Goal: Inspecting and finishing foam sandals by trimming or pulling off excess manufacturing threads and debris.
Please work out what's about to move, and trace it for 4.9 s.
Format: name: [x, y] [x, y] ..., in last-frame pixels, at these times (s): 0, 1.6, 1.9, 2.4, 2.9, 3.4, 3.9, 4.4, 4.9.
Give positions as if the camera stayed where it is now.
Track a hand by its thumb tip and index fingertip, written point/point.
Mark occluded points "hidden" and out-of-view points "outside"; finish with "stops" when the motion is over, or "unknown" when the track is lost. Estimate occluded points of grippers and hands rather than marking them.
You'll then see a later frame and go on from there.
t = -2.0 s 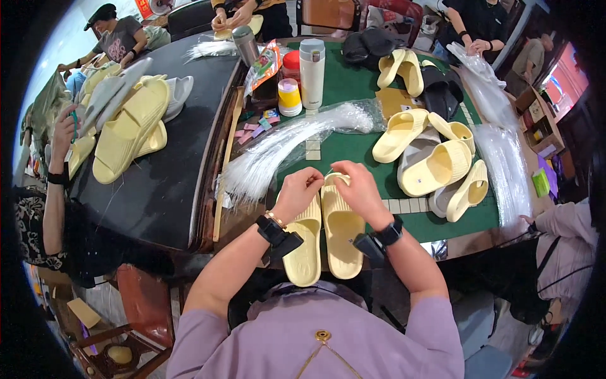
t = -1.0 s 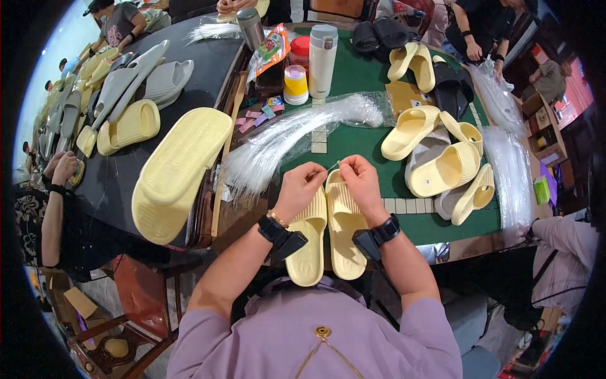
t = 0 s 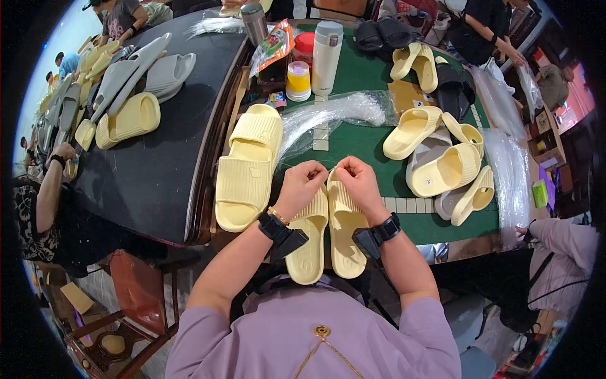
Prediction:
pale yellow foam sandal: [306, 235] [306, 235] [306, 235] [361, 196] [435, 134] stops
pale yellow foam sandal: [347, 226] [347, 226] [352, 217] [407, 178] [463, 188] stops
pale yellow foam sandal: [243, 187] [243, 187] [248, 187] [242, 210] [292, 241] [309, 192] [300, 190] [264, 212] [298, 230]
pale yellow foam sandal: [257, 133] [257, 133] [257, 134] [256, 136] [338, 186] [378, 180] [380, 179] [381, 215] [353, 217]
left hand: [324, 173]/[323, 173] [317, 179]/[315, 168] [240, 181]/[233, 153] [232, 214]/[222, 195] [284, 260]/[278, 239] [296, 236]/[279, 180] [286, 212]/[266, 170] [223, 187]/[217, 162] [313, 189]/[310, 171]
right hand: [338, 169]/[338, 172] [350, 169]/[351, 167] [333, 243]/[351, 240] [383, 190]/[395, 198] [373, 183]/[367, 181] [406, 178]/[396, 180] [409, 181]/[399, 180] [427, 176]/[416, 178] [387, 168]/[390, 162]

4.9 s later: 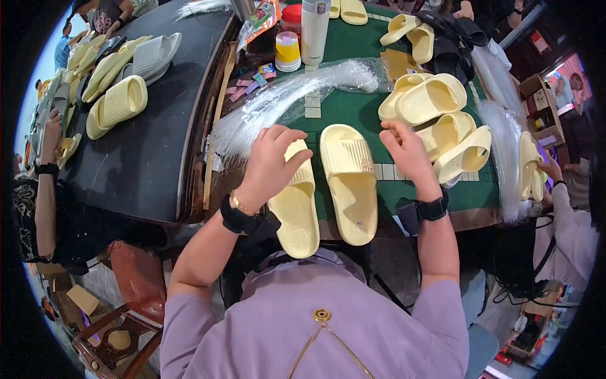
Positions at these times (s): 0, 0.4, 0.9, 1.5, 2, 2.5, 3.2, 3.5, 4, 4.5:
pale yellow foam sandal: [349, 184] [339, 190] stops
thin clear plastic tie: hidden hidden hidden [257, 145] [224, 182] [196, 219] [305, 202] [310, 212] [335, 248] [328, 222]
left hand: [306, 155]/[302, 137] [291, 189]/[289, 170] [269, 150]/[260, 149] [254, 141]/[250, 143] [214, 198]/[211, 199] [184, 228]/[184, 236] [278, 198]/[289, 207] [286, 209]/[297, 199] [319, 231]/[313, 251] [311, 205]/[309, 235]
right hand: [383, 133]/[385, 128] [363, 183]/[367, 171] [367, 183]/[368, 177] [341, 130]/[337, 116] [311, 119]/[300, 96] [314, 110]/[307, 85] [324, 210]/[328, 208] [332, 224]/[340, 228] [354, 259]/[363, 262] [345, 239]/[356, 243]

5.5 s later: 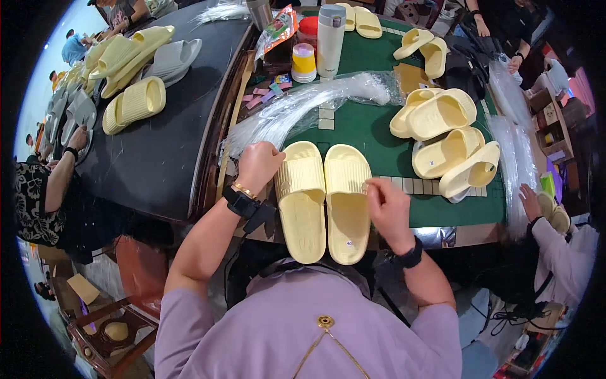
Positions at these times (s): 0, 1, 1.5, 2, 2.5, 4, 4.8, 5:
thin clear plastic tie: [325, 191] [323, 152] [322, 153] [323, 153] [322, 154] [327, 158] hidden hidden
left hand: [283, 156]/[275, 156] [315, 157]/[313, 157] [313, 158]/[311, 158] [314, 158]/[311, 157] [315, 159]/[312, 159] [322, 160]/[319, 160] [280, 139]/[279, 130] [279, 145]/[276, 138]
right hand: [369, 190]/[368, 182] [333, 149]/[330, 148] [332, 152]/[330, 151] [333, 152]/[331, 151] [331, 153]/[330, 152] [332, 158]/[332, 158] [338, 190]/[340, 192] [325, 216]/[341, 217]

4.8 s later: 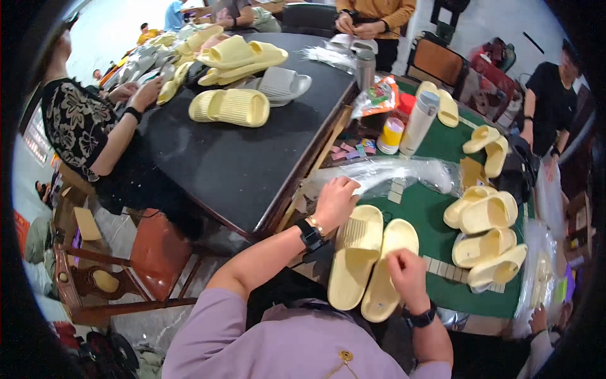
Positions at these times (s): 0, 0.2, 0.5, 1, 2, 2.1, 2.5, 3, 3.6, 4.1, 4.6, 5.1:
pale yellow foam sandal: [355, 257] [360, 257] [361, 256] [485, 220] hidden hidden hidden hidden hidden hidden hidden hidden
pale yellow foam sandal: [386, 271] [397, 265] [399, 252] [512, 229] hidden hidden hidden hidden hidden hidden hidden hidden
pale yellow foam sandal: [242, 107] [242, 107] [242, 107] [242, 107] [258, 127] [260, 133] [328, 234] [363, 278] [385, 249] [366, 252] [350, 262] [375, 248]
pale yellow foam sandal: [206, 106] [206, 106] [206, 106] [206, 106] [221, 111] [225, 111] [330, 166] [410, 231] [448, 227] [443, 243] [433, 260] [410, 272]
left hand: [356, 198]/[357, 190] [351, 201]/[350, 194] [351, 201]/[351, 195] [347, 173]/[344, 155] [248, 123]/[233, 112] [249, 128]/[235, 116] [319, 245]/[329, 203] [351, 287]/[379, 275] [354, 263]/[352, 244] [327, 255]/[329, 243] [294, 252]/[300, 239] [368, 218]/[364, 191]
right hand: [391, 257]/[391, 259] [370, 275]/[381, 279] [377, 257]/[389, 264] [513, 221]/[510, 232] [458, 247]/[459, 245] [456, 247]/[457, 244] [420, 229]/[414, 227] [434, 238]/[422, 232] [461, 242]/[450, 230] [465, 259]/[456, 248] [454, 262]/[451, 254] [433, 230]/[438, 220]

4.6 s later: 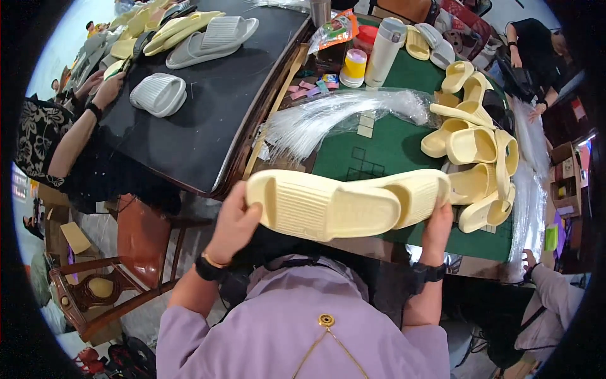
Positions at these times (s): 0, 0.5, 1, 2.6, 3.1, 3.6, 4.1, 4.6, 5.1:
pale yellow foam sandal: [320, 206] [347, 187] [343, 199] [334, 195] stops
pale yellow foam sandal: [415, 195] [392, 211] [388, 208] [376, 199] stops
thin clear plastic tie: hidden hidden hidden [289, 127] [242, 163] [318, 185] [280, 254] [380, 238] [370, 212]
left hand: [257, 204]/[261, 189] [334, 154]/[326, 125] [323, 197]/[343, 175] [282, 132]/[277, 135] [224, 175]/[223, 179] [306, 168]/[302, 143] [308, 145]/[306, 120] [304, 150]/[301, 128] [313, 230]/[328, 205]
right hand: [438, 196]/[433, 188] [410, 163]/[414, 151] [393, 199]/[405, 175] [402, 180]/[400, 171] [385, 177]/[382, 162] [336, 181]/[331, 180] [291, 249]/[289, 249] [400, 227]/[388, 239] [410, 198]/[398, 207]

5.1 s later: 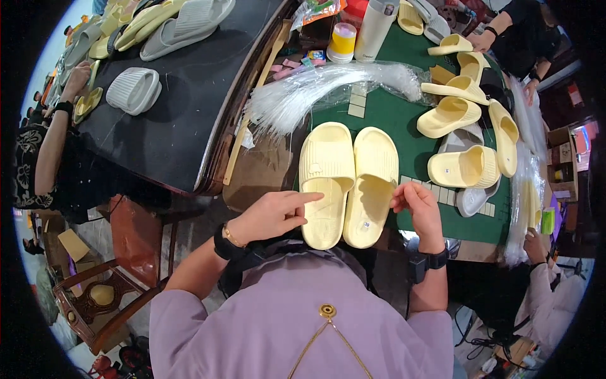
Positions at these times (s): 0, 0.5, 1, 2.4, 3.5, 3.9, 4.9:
thin clear plastic tie: [365, 199] [400, 173] [342, 206] [353, 188] [347, 168] [355, 129] [354, 132]
left hand: [305, 222]/[320, 195] [314, 214]/[309, 212] [319, 212]/[314, 210] [322, 193]/[326, 188] [311, 129]/[310, 130] [345, 130]/[345, 119] [346, 133]/[346, 131]
right hand: [407, 184]/[395, 193] [420, 177]/[416, 163] [367, 212]/[364, 201] [374, 206]/[375, 182] [392, 143]/[394, 145] [366, 126]/[371, 128] [359, 135]/[360, 132]

